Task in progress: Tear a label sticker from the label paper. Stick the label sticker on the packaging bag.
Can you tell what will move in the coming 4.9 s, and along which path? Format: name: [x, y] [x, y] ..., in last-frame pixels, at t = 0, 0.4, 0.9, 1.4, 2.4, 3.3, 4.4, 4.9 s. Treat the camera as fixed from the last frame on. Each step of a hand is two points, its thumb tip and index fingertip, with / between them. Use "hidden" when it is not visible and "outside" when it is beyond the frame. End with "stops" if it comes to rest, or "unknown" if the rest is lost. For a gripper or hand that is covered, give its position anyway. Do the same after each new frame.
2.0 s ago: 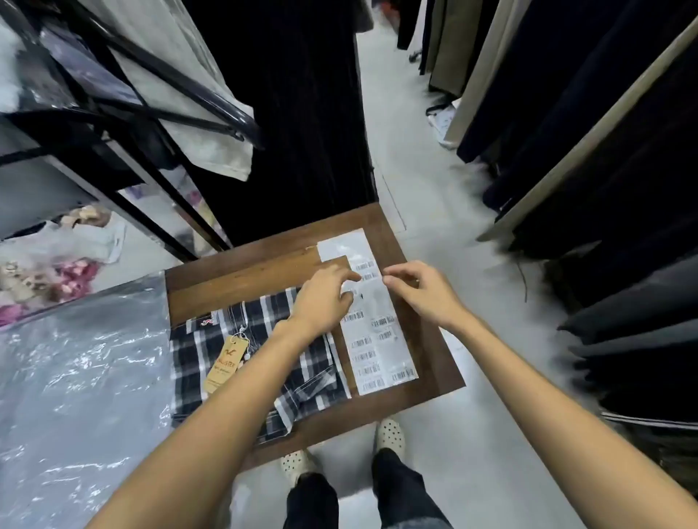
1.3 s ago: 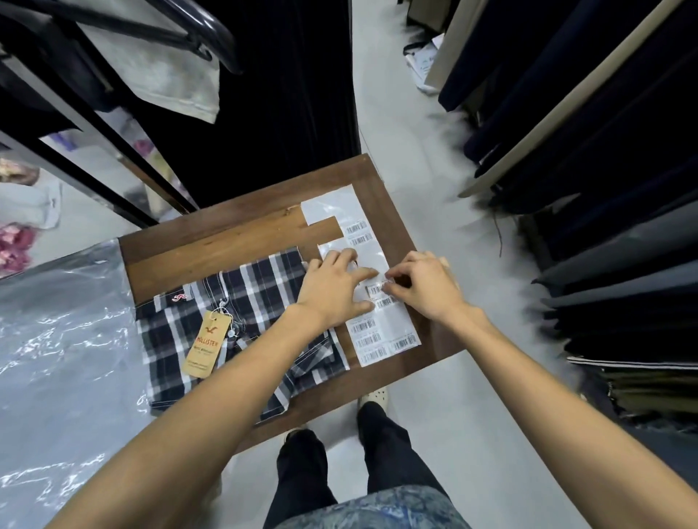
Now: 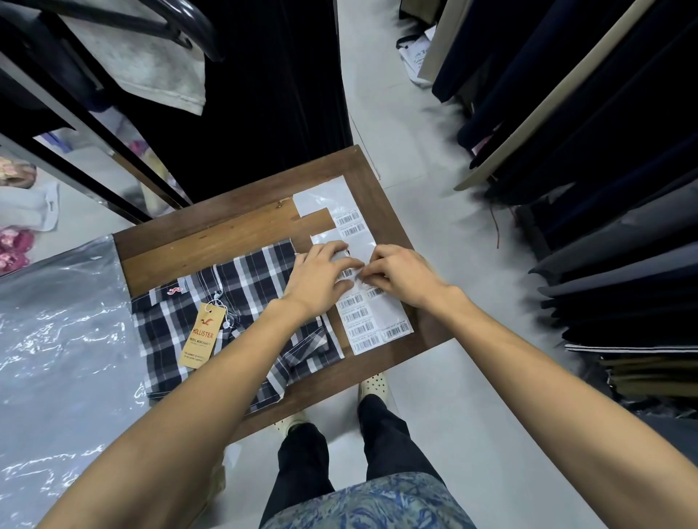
small white barcode sticker: [362, 278] [370, 284] [379, 283] [382, 279] [369, 230] [161, 215] outside outside
left hand: [352, 280]/[359, 263] [352, 280]/[360, 261] [353, 279]/[366, 261] [355, 280]/[366, 261] [372, 236]/[368, 234] [144, 206]/[149, 212] outside outside
right hand: [364, 280]/[359, 276] [373, 279]/[367, 279] [385, 280]/[381, 280] [393, 271]/[388, 271] [371, 227]/[374, 227] [157, 212]/[130, 198] outside outside

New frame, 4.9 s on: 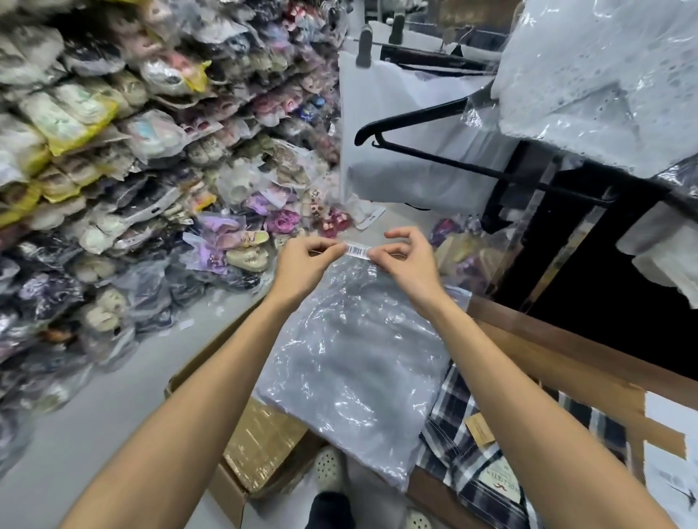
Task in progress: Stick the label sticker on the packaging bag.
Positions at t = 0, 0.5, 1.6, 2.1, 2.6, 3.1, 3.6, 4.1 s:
small white barcode sticker: [358, 252] [351, 254] [356, 278] [352, 263] [350, 265] stops
left hand: [345, 243]/[347, 244] [343, 250]/[344, 253] [348, 275]/[349, 278] [346, 259]/[346, 265] stops
right hand: [370, 253]/[386, 238] [362, 258]/[370, 249] [364, 281]/[374, 275] [363, 270]/[371, 262] [362, 270]/[367, 262] [359, 270]/[361, 271] [360, 272]/[359, 265] [359, 278]/[364, 273]

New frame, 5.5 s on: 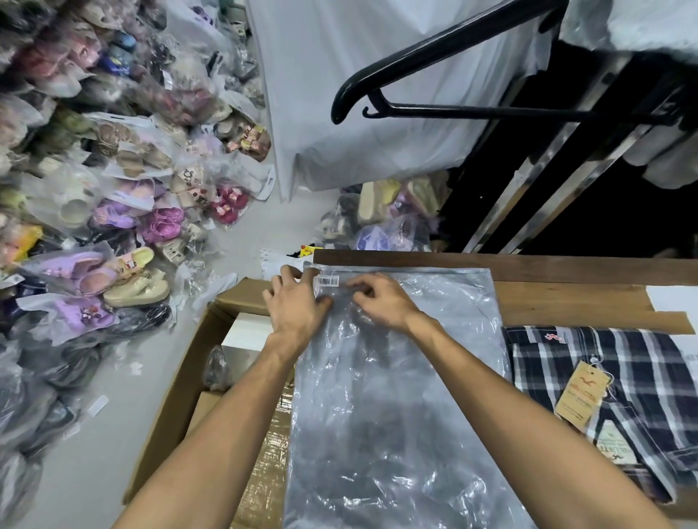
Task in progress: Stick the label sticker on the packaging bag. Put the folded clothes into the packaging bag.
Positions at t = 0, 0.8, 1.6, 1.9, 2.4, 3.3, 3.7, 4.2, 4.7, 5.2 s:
small white barcode sticker: [328, 281] [328, 281] [411, 264] [479, 258] [553, 272] outside stops
clear grey plastic packaging bag: [398, 393] [396, 389] [370, 371] [369, 338] [377, 340] [384, 357] [386, 360] [400, 369] [411, 369] [409, 370]
folded plaid shirt with tag: [605, 404] [605, 404] [605, 404] [605, 404] [605, 404] [605, 404] [600, 407] [616, 406] [563, 392] [564, 390]
left hand: [328, 298]/[312, 273] [479, 349]/[460, 321] [470, 391]/[476, 336] [417, 403]/[464, 366] [500, 364]/[483, 314] [492, 356]/[487, 363] [487, 364]/[483, 370] [507, 378]/[495, 386] [499, 372]/[497, 383] [509, 373]/[501, 383]
right hand: [355, 296]/[347, 287] [530, 353]/[524, 334] [561, 403]/[576, 351] [541, 403]/[563, 355] [562, 396]/[578, 348] [542, 370]/[562, 370] [523, 384]/[554, 396] [575, 359]/[602, 380] [515, 355]/[528, 375] [498, 351]/[513, 370]

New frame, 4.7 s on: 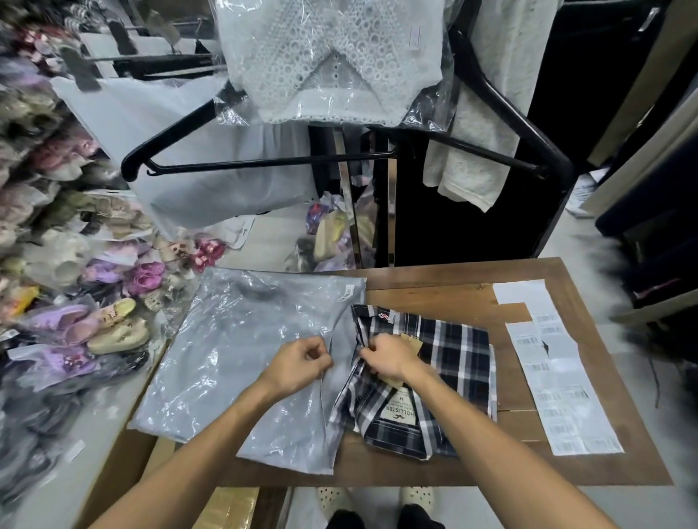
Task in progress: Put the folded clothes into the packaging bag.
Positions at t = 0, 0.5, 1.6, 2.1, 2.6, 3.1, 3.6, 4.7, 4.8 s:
clear grey plastic packaging bag: [260, 362] [254, 362] [262, 366] [262, 368] [262, 371] [266, 376] [261, 374] stops
folded plaid shirt with tag: [417, 382] [414, 379] [379, 382] [352, 384] [339, 385] [316, 386] [289, 385] [249, 387] [249, 387]
left hand: [326, 359]/[321, 367] [329, 358]/[321, 365] [353, 370]/[344, 376] [359, 375]/[351, 381] [358, 373]/[352, 385] [365, 376]/[355, 384] [366, 378]/[357, 382] [355, 356]/[353, 366] [346, 338]/[351, 341]
right hand: [359, 348]/[370, 364] [343, 345]/[357, 361] [367, 375]/[371, 334] [376, 381]/[377, 348] [403, 383]/[402, 361] [386, 384]/[390, 359] [365, 398]/[368, 373] [373, 361]/[372, 345] [378, 343]/[380, 330]

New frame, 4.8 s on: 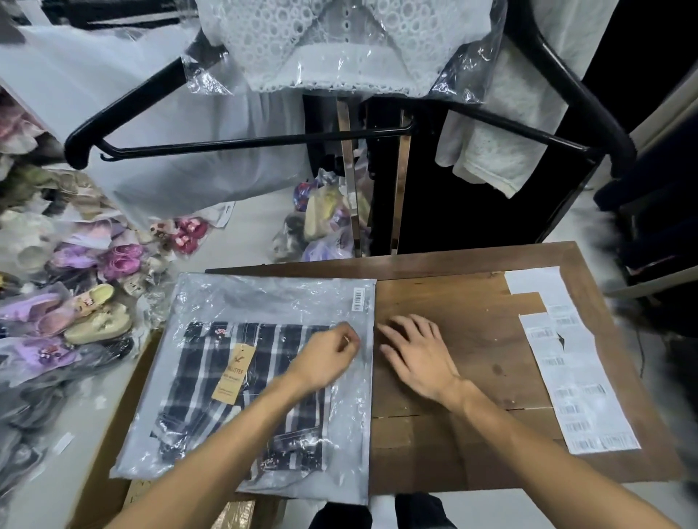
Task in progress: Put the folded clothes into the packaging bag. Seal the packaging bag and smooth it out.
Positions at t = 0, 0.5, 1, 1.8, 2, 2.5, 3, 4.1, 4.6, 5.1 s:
clear grey plastic packaging bag: [256, 378] [257, 378] [256, 375] [253, 376] [255, 374] [248, 375] [242, 382] [284, 377] [289, 380] [301, 380]
left hand: [351, 339]/[357, 342] [353, 297]/[366, 284] [345, 294]/[369, 283] [349, 299]/[372, 282] [351, 300]/[372, 283] [345, 308]/[370, 281] [345, 370]/[366, 342] [401, 357]/[400, 313] [408, 409]/[420, 372] [411, 405]/[421, 369]
right hand: [385, 341]/[386, 326] [373, 282]/[373, 291] [375, 281]/[379, 297] [366, 290]/[379, 302] [368, 308]/[377, 317] [366, 351]/[375, 359] [372, 357]/[372, 361] [413, 385]/[426, 375] [419, 400]/[428, 388] [424, 432]/[432, 421]

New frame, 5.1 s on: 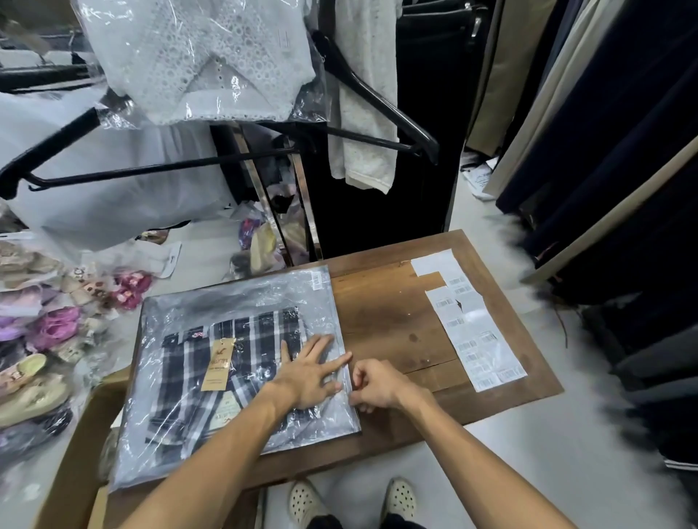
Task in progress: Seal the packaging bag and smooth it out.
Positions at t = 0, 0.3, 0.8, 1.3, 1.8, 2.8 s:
small white barcode sticker: [317, 280] [317, 280] [317, 280] [317, 280] [281, 275] [253, 297]
clear grey plastic packaging bag: [237, 371] [235, 369] [231, 373] [229, 369] [272, 387] [336, 377]
folded plaid shirt with tag: [231, 380] [231, 380] [231, 380] [228, 384] [291, 395] [346, 373]
left hand: [342, 380]/[350, 349] [343, 380]/[350, 349] [344, 373]/[351, 345] [289, 344]/[300, 324] [298, 348]/[302, 322] [321, 356]/[302, 324]
right hand: [356, 401]/[360, 387] [362, 416]/[359, 406] [360, 428]/[359, 416] [282, 385]/[296, 359] [308, 357]/[334, 330] [348, 343]/[362, 313]

